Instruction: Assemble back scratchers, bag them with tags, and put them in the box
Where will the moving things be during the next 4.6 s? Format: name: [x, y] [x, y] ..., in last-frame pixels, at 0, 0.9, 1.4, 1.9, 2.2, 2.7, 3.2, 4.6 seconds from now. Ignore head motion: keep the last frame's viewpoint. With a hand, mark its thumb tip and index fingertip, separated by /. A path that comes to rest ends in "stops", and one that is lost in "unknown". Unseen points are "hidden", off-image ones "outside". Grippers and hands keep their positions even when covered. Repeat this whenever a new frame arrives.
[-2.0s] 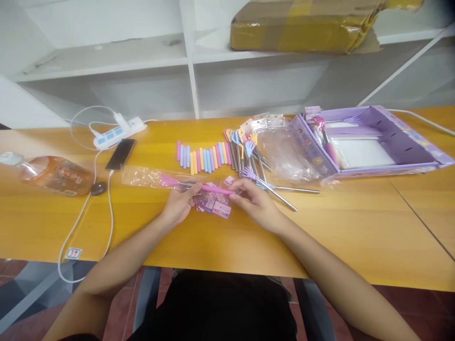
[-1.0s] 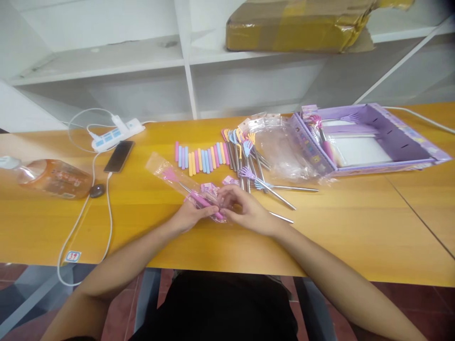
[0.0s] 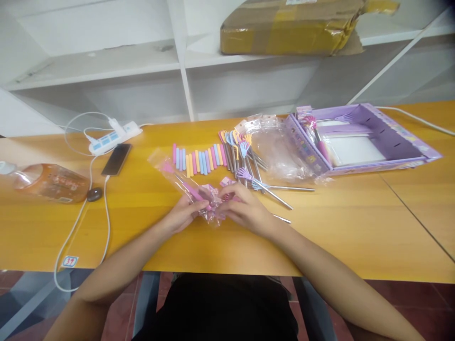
pink back scratcher with handle: [189, 189] [195, 183] [197, 183] [202, 180] [202, 182] [207, 185] [207, 194] [214, 259]
clear plastic bag: [185, 185] [190, 176] [191, 173] [198, 173] [200, 176] [205, 179] [206, 187] [213, 248]
left hand: [210, 202]/[208, 198] [217, 222]/[214, 192] [216, 212]/[214, 206] [213, 208]/[218, 201] [217, 216]/[219, 200] [215, 214]/[217, 208] [209, 218]/[215, 211] [201, 194]/[200, 200]
right hand: [222, 211]/[215, 211] [217, 210]/[219, 211] [217, 206]/[225, 207] [214, 210]/[208, 226] [215, 209]/[214, 225] [217, 210]/[212, 230] [225, 200]/[222, 217] [214, 211]/[219, 199]

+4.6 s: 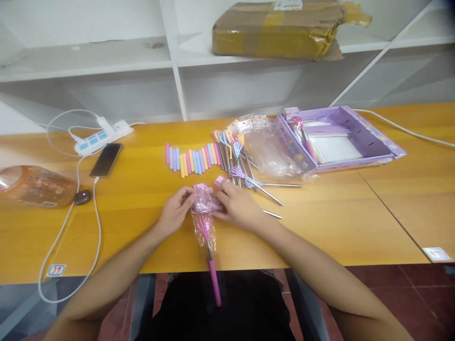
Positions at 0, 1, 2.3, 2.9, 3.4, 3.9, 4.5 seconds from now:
pink paper tag: hidden [217, 189] [208, 204] [209, 204] [208, 205] [207, 208] [205, 206]
left hand: [197, 194]/[196, 200] [197, 202]/[208, 192] [192, 200]/[211, 189] [194, 201]/[213, 192] [204, 214]/[212, 196] [206, 211]/[211, 202] [206, 207]/[209, 203]
right hand: [210, 210]/[214, 198] [222, 189]/[221, 191] [219, 201]/[210, 199] [214, 202]/[212, 182] [216, 202]/[212, 203] [211, 212]/[209, 209] [213, 216]/[206, 213]

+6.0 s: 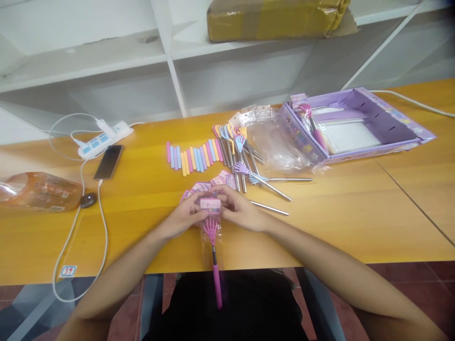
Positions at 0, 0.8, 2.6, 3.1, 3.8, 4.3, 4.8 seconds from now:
pink back scratcher with handle: [215, 260] [228, 202] [320, 130] stops
clear plastic bag: [214, 252] [225, 190] [317, 126] stops
pink paper tag: [210, 204] [215, 148] [298, 98] stops
pink-claw telescopic back scratcher: [259, 205] [259, 205] [259, 205] [259, 205] [259, 205] [249, 202] [249, 202]
left hand: [210, 214]/[212, 197] [191, 195]/[198, 194] [193, 198]/[198, 207] [187, 194]/[188, 201] [178, 176]/[181, 176] [169, 157]/[166, 155] [165, 167]/[162, 162]
right hand: [213, 214]/[209, 196] [227, 215]/[228, 209] unknown

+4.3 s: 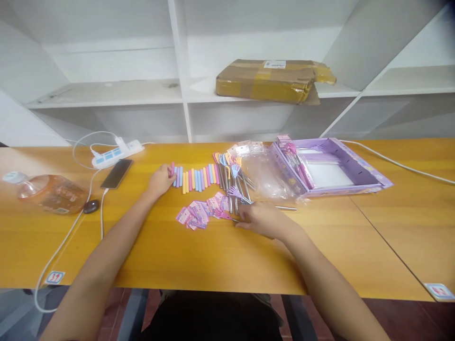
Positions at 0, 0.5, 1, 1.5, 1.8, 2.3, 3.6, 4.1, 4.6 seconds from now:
pink-claw telescopic back scratcher: [240, 222] [239, 222] [247, 209] [241, 202] [242, 201] [239, 203] [233, 210] [225, 222] [224, 223]
pink handle grip: [173, 170] [168, 176] [188, 195] [198, 212] [198, 213] [196, 213] [197, 217] [202, 224] [203, 225]
left hand: [174, 174]/[172, 172] [169, 183]/[167, 177] [182, 201]/[186, 202] [194, 215]/[200, 214] [193, 217]/[199, 218] [192, 217]/[197, 215] [192, 220]/[201, 215] [196, 227]/[205, 223] [197, 229]/[207, 224]
right hand: [239, 224]/[247, 222] [243, 224]/[248, 225] [239, 203]/[244, 213] [245, 188]/[242, 198] [244, 189]/[241, 199] [241, 191]/[238, 203] [245, 194]/[229, 210] [229, 208]/[209, 222] [228, 210]/[207, 225]

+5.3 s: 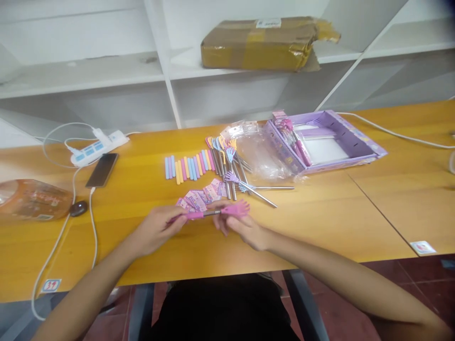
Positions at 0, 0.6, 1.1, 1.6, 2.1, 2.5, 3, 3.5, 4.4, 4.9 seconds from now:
pink-claw telescopic back scratcher: [215, 212] [232, 242] [220, 248] [207, 246] [221, 240] [215, 241] [226, 222] [255, 227] [236, 223] [241, 226]
pink handle grip: [193, 216] [201, 245] [189, 256] [175, 252] [194, 241] [202, 241] [170, 223] [138, 233] [147, 234] [151, 234]
left hand: [186, 218]/[187, 225] [203, 254]/[200, 243] [210, 240]/[199, 261] [197, 235]/[185, 257] [175, 237]/[176, 223] [201, 244]/[208, 234] [159, 228]/[175, 220] [128, 235]/[141, 231] [154, 225]/[158, 233] [141, 228]/[145, 238]
right hand: [226, 217]/[207, 212] [257, 235]/[233, 238] [232, 241]/[222, 258] [233, 242]/[229, 238] [248, 240]/[238, 235] [239, 243]/[231, 240] [284, 221]/[279, 222] [364, 219]/[369, 221] [313, 216]/[298, 214] [340, 227]/[334, 218]

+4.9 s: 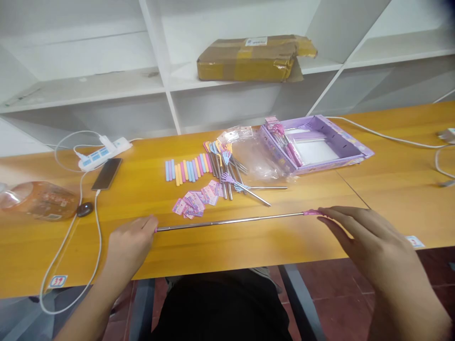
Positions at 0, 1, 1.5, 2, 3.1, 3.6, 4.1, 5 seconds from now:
pink-claw telescopic back scratcher: [235, 221] [214, 222] [216, 223] [212, 231] [226, 220] [225, 214] [208, 232] [212, 231]
pink handle grip: [153, 230] [187, 226] [204, 224] [200, 231] [123, 230] [121, 224] [197, 232] [202, 234]
left hand: [143, 224]/[147, 233] [195, 225]/[200, 225] [200, 225]/[200, 225] [199, 225]/[192, 231] [128, 222]/[123, 230] [126, 217]/[123, 222] [196, 225]/[192, 231] [198, 234]/[197, 238]
right hand: [326, 220]/[320, 211] [239, 222]/[220, 213] [234, 223]/[228, 224] [227, 230]/[228, 234] [318, 210]/[316, 208] [320, 204]/[317, 203] [229, 236]/[215, 231] [230, 228]/[228, 237]

